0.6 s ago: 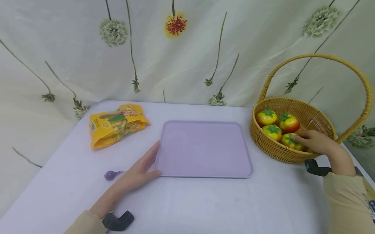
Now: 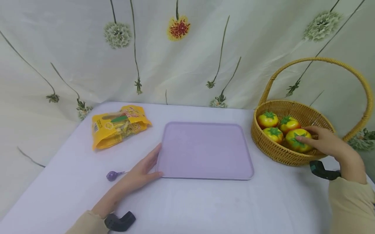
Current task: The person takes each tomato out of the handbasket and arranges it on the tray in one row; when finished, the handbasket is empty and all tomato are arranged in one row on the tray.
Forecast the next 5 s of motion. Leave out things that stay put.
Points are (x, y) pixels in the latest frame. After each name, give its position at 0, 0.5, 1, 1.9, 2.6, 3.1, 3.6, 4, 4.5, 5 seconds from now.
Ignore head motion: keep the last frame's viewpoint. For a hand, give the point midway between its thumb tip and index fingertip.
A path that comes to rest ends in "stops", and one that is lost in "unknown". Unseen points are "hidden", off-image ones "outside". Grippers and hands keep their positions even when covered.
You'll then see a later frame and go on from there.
yellow-red tomato: (299, 140) (200, 122) (171, 126) stops
right hand: (290, 131) (196, 116) (167, 121) (176, 113) (272, 96) (297, 113) (288, 118) (278, 123) (268, 130) (267, 132)

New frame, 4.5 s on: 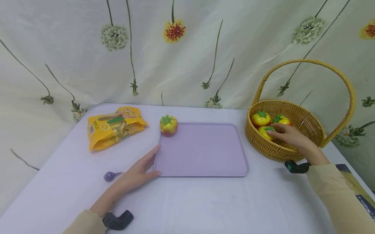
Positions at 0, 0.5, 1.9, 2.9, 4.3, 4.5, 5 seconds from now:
yellow-red tomato: (267, 133) (266, 132) (187, 121) (188, 126) stops
right hand: (261, 128) (260, 130) (183, 115) (201, 105) (290, 105) (290, 105) (281, 109)

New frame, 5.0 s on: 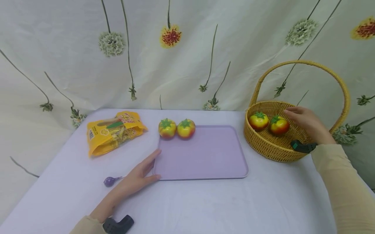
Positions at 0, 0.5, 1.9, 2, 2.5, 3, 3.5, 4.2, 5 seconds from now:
yellow-red tomato: (279, 125) (279, 125) (279, 126) (279, 126) (279, 125) (280, 118) (279, 107) (237, 105) (205, 127)
right hand: (278, 110) (271, 113) (271, 121) (270, 121) (270, 120) (272, 113) (272, 103) (230, 102) (198, 124)

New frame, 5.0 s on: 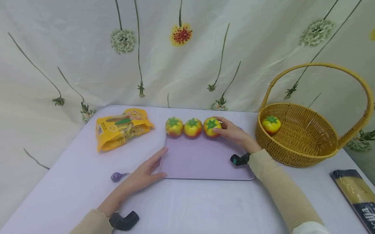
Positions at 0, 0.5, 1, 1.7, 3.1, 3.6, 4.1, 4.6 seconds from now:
right hand: (205, 123) (205, 123) (211, 121) (258, 98) (265, 117) (264, 120) (265, 121) (261, 121)

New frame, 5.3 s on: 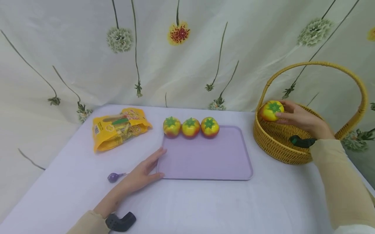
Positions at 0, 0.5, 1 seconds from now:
yellow-red tomato: (272, 111) (270, 102) (238, 119)
right hand: (266, 108) (263, 98) (234, 115)

